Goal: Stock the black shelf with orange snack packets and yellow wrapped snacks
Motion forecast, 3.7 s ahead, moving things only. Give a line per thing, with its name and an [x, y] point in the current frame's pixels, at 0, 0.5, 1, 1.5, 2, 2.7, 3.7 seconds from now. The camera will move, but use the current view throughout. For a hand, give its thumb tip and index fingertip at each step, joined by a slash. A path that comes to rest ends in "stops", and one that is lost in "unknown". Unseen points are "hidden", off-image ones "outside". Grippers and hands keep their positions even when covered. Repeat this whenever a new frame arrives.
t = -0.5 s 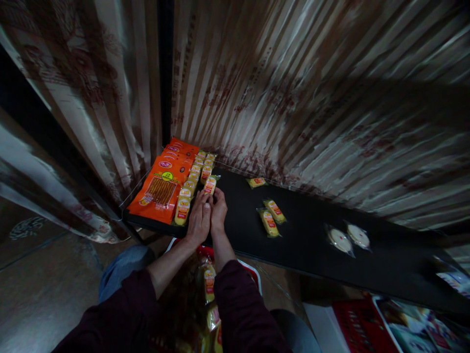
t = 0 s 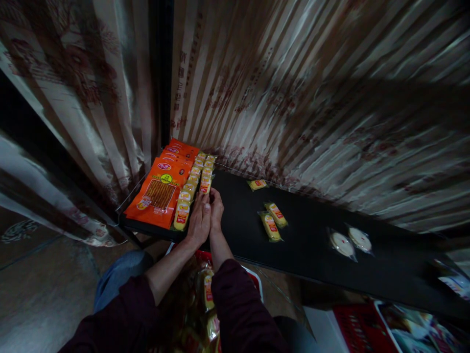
left hand: [208, 204]/[209, 194] [206, 201]/[209, 191] [206, 201]/[208, 190] [207, 203]/[209, 192] [207, 201]/[208, 191] [209, 207]/[211, 197] [208, 268]/[215, 257]
right hand: [208, 197]/[209, 189] [207, 196]/[208, 188] [208, 196]/[208, 186] [208, 197]/[208, 186] [207, 196]/[207, 187] [210, 203]/[211, 192] [209, 256]/[203, 239]

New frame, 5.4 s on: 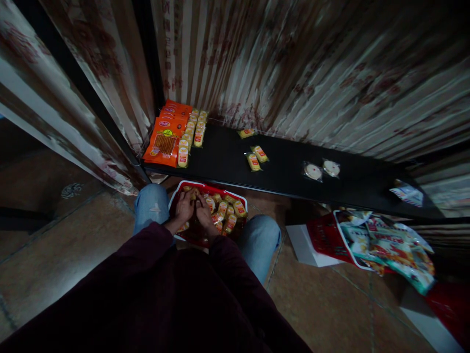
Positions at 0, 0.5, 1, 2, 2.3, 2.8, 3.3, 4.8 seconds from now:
yellow wrapped snack with red label: [195, 195] [197, 195] [199, 195] [204, 198] stops
left hand: [192, 201]/[194, 191] [193, 203]/[198, 191] [194, 204]/[201, 197] [199, 201]/[198, 200] [201, 202]/[199, 201] [201, 202]/[199, 199] [203, 201]/[204, 201] [203, 200]/[203, 200]

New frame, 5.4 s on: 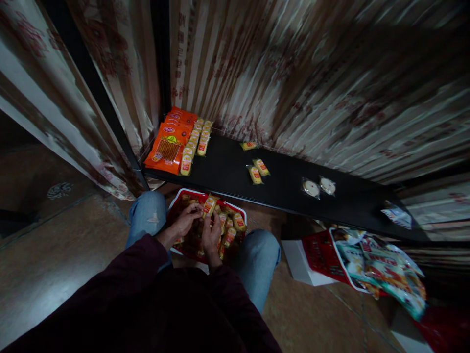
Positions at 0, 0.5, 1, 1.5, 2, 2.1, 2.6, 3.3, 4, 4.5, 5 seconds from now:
yellow wrapped snack with red label: [209, 206] [210, 200] [210, 184] [209, 167] [208, 156] [206, 156] [202, 155] stops
left hand: [205, 215]/[202, 211] [204, 206]/[203, 203] [203, 193]/[205, 188] [204, 177]/[206, 168] [208, 169]/[209, 160] [208, 169]/[208, 159] unknown
right hand: [210, 215]/[211, 210] [212, 209]/[214, 201] [213, 193]/[213, 186] [211, 173]/[211, 168] [210, 164]/[210, 158] [209, 164]/[209, 157] [207, 163]/[206, 156] [208, 164]/[206, 157] [208, 157]/[206, 154] [216, 165]/[214, 162] [210, 192]/[204, 184]

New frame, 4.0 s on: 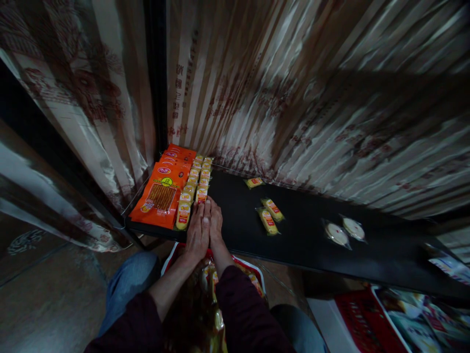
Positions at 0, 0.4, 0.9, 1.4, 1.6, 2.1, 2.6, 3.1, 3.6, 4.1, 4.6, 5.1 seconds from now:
left hand: [207, 219]/[206, 204] [210, 231]/[213, 216] [203, 267]/[211, 255] [178, 292]/[182, 282] [177, 308]/[182, 290] [179, 308]/[188, 282] [183, 310]/[186, 284] [189, 281]/[190, 270] [192, 275]/[194, 264] [190, 267]/[194, 266] [190, 275]/[190, 265] [195, 275]/[190, 266]
right hand: [208, 203]/[206, 197] [219, 217]/[215, 210] [212, 257]/[205, 243] [194, 308]/[187, 291] [190, 316]/[186, 297] [188, 321]/[186, 295] [184, 328]/[187, 295] [196, 308]/[197, 282] [191, 305]/[191, 276] [187, 301]/[192, 279] [197, 299]/[203, 278] [203, 297]/[206, 276]

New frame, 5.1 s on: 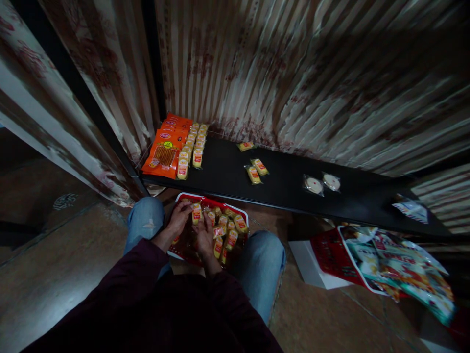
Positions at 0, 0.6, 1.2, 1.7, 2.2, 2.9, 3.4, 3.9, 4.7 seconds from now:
yellow wrapped snack with red label: [196, 213] [199, 213] [199, 213] [201, 215] [204, 211] [199, 213] [197, 213] [201, 212] [208, 211]
left hand: [195, 206]/[192, 204] [198, 212]/[197, 206] [198, 213]/[196, 208] [199, 215]/[199, 209] [203, 218]/[203, 210] unknown

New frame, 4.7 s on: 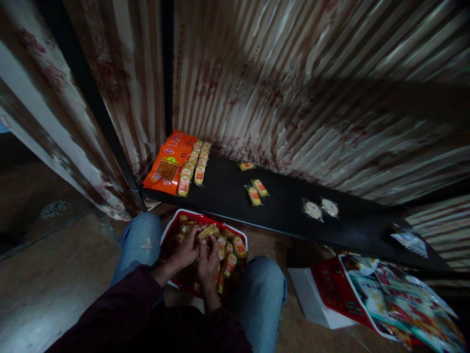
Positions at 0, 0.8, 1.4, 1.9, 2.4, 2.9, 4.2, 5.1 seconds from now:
yellow wrapped snack with red label: [207, 232] [207, 227] [206, 208] [205, 189] [201, 181] [198, 181] stops
left hand: [203, 244]/[204, 234] [200, 237]/[204, 229] [199, 220]/[204, 210] [197, 204]/[202, 193] [197, 198]/[200, 187] [198, 197]/[200, 185] [199, 200]/[203, 189] [191, 236]/[197, 232]
right hand: [206, 242]/[209, 235] [212, 234]/[213, 227] [206, 217]/[209, 208] [204, 197]/[208, 190] [202, 189]/[205, 182] [201, 190]/[203, 182] [204, 192]/[206, 184] [201, 233]/[196, 226]

